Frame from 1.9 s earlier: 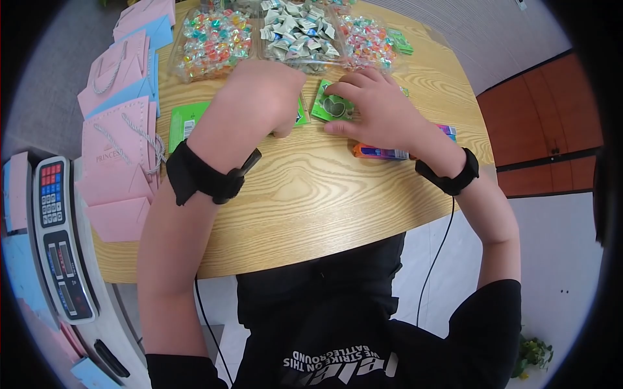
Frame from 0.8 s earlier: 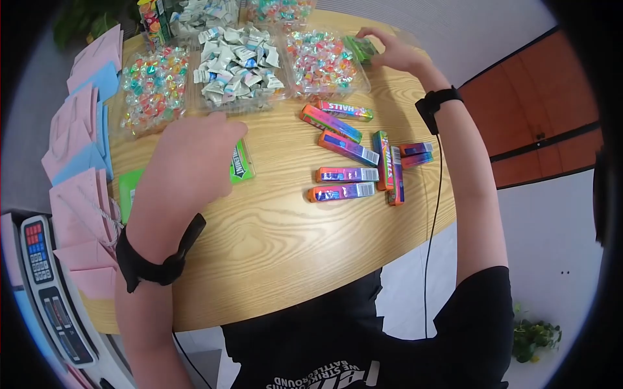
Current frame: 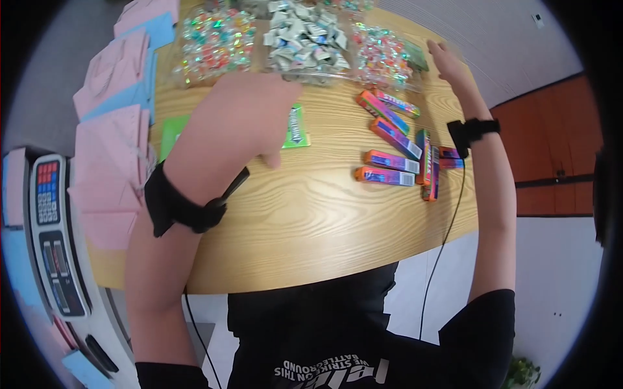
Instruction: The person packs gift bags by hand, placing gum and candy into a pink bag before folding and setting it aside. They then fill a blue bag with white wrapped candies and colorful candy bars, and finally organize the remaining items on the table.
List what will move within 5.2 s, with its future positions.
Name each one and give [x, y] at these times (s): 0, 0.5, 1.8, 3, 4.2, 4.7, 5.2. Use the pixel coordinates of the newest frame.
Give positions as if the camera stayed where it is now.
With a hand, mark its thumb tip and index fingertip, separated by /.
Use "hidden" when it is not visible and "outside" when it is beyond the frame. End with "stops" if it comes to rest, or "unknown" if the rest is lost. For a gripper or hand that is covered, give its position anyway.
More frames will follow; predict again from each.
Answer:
green Doublemint gum pack: [295, 126] [325, 129] [312, 121] [388, 105] [412, 47] stops
green Doublemint gum pack: hidden [300, 166] [300, 154] [387, 116] [424, 82] stops
left hand: [265, 143]/[287, 97] [307, 162]/[303, 110] [268, 155]/[284, 101] [256, 153]/[261, 113] [269, 144]/[268, 118] [277, 144]/[265, 119] [225, 109]/[211, 92]
right hand: [423, 39]/[430, 47] [342, 150]/[340, 122] [337, 159]/[339, 122] [387, 139]/[412, 124] [408, 55]/[424, 60] [405, 58]/[416, 57] [436, 55]/[439, 50]

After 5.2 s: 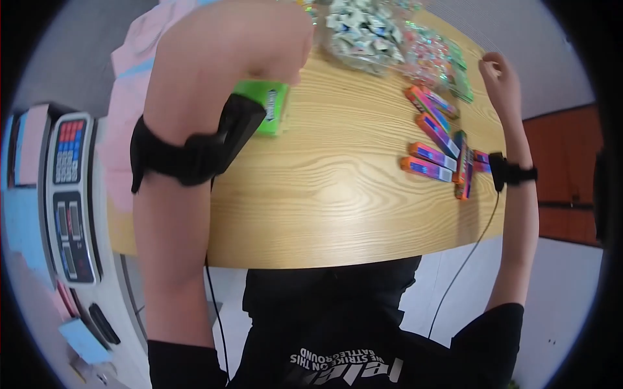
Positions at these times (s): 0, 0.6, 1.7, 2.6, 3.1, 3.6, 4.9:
green Doublemint gum pack: [263, 105] [265, 111] [357, 131] [456, 76] [455, 75] hidden [467, 80]
green Doublemint gum pack: hidden hidden [263, 105] [263, 105] [263, 105] [263, 105] [383, 111]
left hand: [292, 77]/[277, 59] [283, 57]/[272, 28] [309, 70]/[304, 36] [303, 60]/[294, 33] [309, 62]/[300, 33] [289, 40]/[274, 43] [323, 113]/[345, 80]
right hand: [475, 62]/[479, 58] [276, 138]/[266, 106] [376, 148]/[353, 115] [453, 77]/[468, 84] [445, 83]/[465, 78] [434, 90]/[447, 77] [387, 140]/[399, 116]

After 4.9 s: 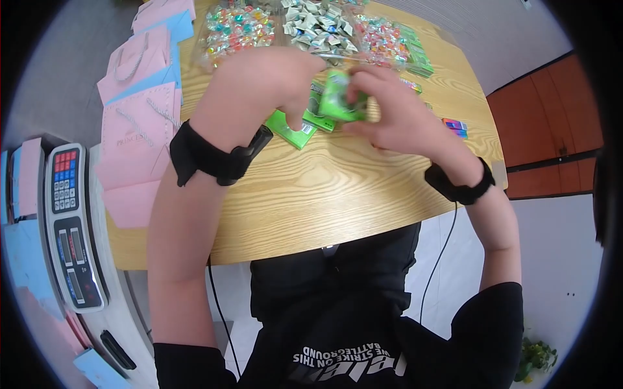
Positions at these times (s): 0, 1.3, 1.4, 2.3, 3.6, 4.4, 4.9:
green Doublemint gum pack: [342, 96] [433, 91] [431, 92] hidden hidden hidden hidden
green Doublemint gum pack: [317, 107] [333, 106] [333, 106] [333, 106] [424, 77] [438, 79] [438, 79]
green Doublemint gum pack: [290, 128] [296, 134] [297, 135] [303, 136] [326, 112] [367, 92] [464, 48]
left hand: [291, 109]/[306, 77] [306, 134]/[304, 83] [307, 135]/[304, 84] [298, 140]/[308, 86] [324, 127]/[314, 90] [374, 62]/[384, 61] [350, 122]/[342, 101]
right hand: [352, 122]/[358, 98] [441, 109]/[435, 95] [439, 110]/[434, 96] [404, 107]/[398, 87] [430, 93]/[429, 78] [379, 124]/[381, 57] [449, 60]/[470, 49]

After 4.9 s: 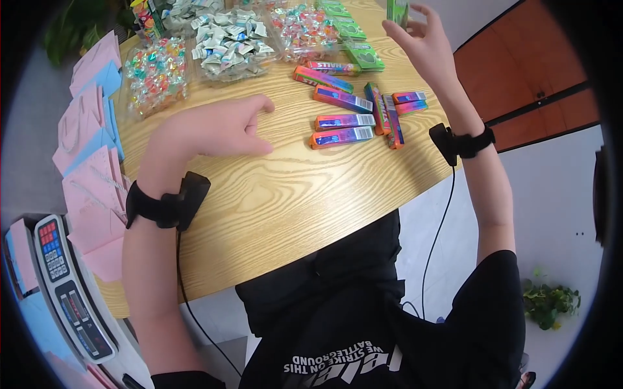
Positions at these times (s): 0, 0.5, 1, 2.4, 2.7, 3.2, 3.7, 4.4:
green Doublemint gum pack: [397, 12] [365, 54] stops
colorful Halls candy stick: [409, 97] [409, 97] [409, 97] [395, 47] [396, 51] [387, 42] [384, 39] [364, 20]
colorful Halls candy stick: [411, 107] [411, 107] [411, 107] [401, 60] stops
left hand: [276, 134]/[270, 111] [263, 158]/[274, 115] [264, 159]/[274, 114] [269, 165]/[279, 117] [294, 145]/[303, 109] [338, 203]/[323, 181] [307, 206]/[296, 175] [308, 205]/[295, 176]
right hand: [381, 29]/[406, 10] [362, 70]/[371, 49] [367, 71]/[365, 47] [391, 41]/[385, 43] [397, 48]/[391, 41] [389, 40]/[389, 45] [392, 35]/[389, 27] [374, 27]/[373, 20]

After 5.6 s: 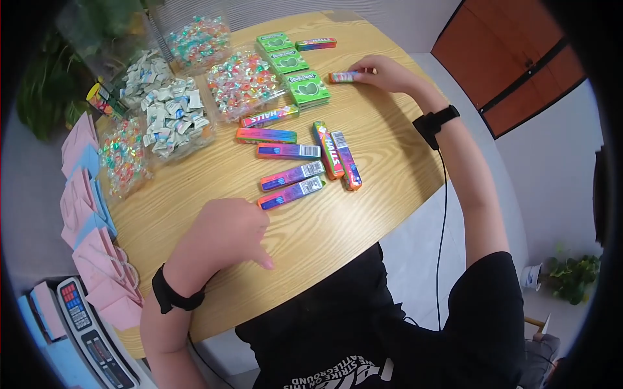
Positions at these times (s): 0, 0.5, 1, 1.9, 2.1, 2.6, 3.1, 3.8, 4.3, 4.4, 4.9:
colorful Halls candy stick: [315, 44] [315, 44] [315, 44] [318, 45] [319, 47] [318, 48] [295, 54] stops
colorful Halls candy stick: [347, 77] [351, 71] [332, 61] [337, 60] [328, 57] [322, 53] [299, 59] stops
colorful Halls candy stick: [269, 116] [269, 116] [269, 116] [269, 116] [269, 116] [269, 116] [265, 117] [318, 88] [349, 82] stops
left hand: [270, 266]/[249, 241] [269, 266]/[247, 241] [266, 267]/[248, 240] [267, 264]/[249, 238] [267, 265]/[250, 239] [266, 261]/[249, 240] [272, 203]/[266, 156] [258, 212]/[259, 167] stops
right hand: [356, 79]/[352, 72] [351, 65]/[348, 48] [335, 60]/[329, 46] [329, 53]/[323, 34] [330, 61]/[318, 40] [335, 57]/[332, 44] [293, 117]/[289, 106] [327, 72]/[331, 63] [347, 85]/[359, 92] [345, 80]/[360, 88] [347, 65]/[349, 59]

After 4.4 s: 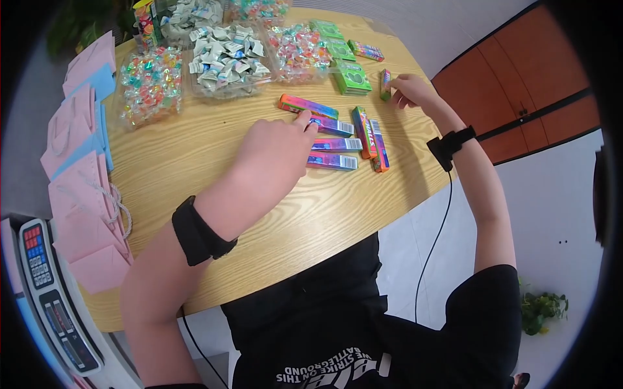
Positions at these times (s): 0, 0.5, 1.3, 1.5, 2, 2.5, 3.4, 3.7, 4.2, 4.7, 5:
colorful Halls candy stick: [386, 85] [384, 83] [377, 69] [370, 62] [366, 54] [361, 48] stops
colorful Halls candy stick: [378, 146] [378, 146] [378, 146] [378, 146] [378, 146] [378, 146] [398, 125] [401, 123] [393, 106] [366, 57] [367, 60]
right hand: [384, 82]/[391, 92] [386, 70]/[385, 65] [382, 74]/[381, 60] [373, 62]/[369, 49] [372, 60]/[361, 39] [372, 48]/[370, 37] [403, 126]/[391, 107] [410, 122]/[401, 108] [395, 112]/[394, 99] [367, 59]/[366, 51] [378, 64]/[373, 54]

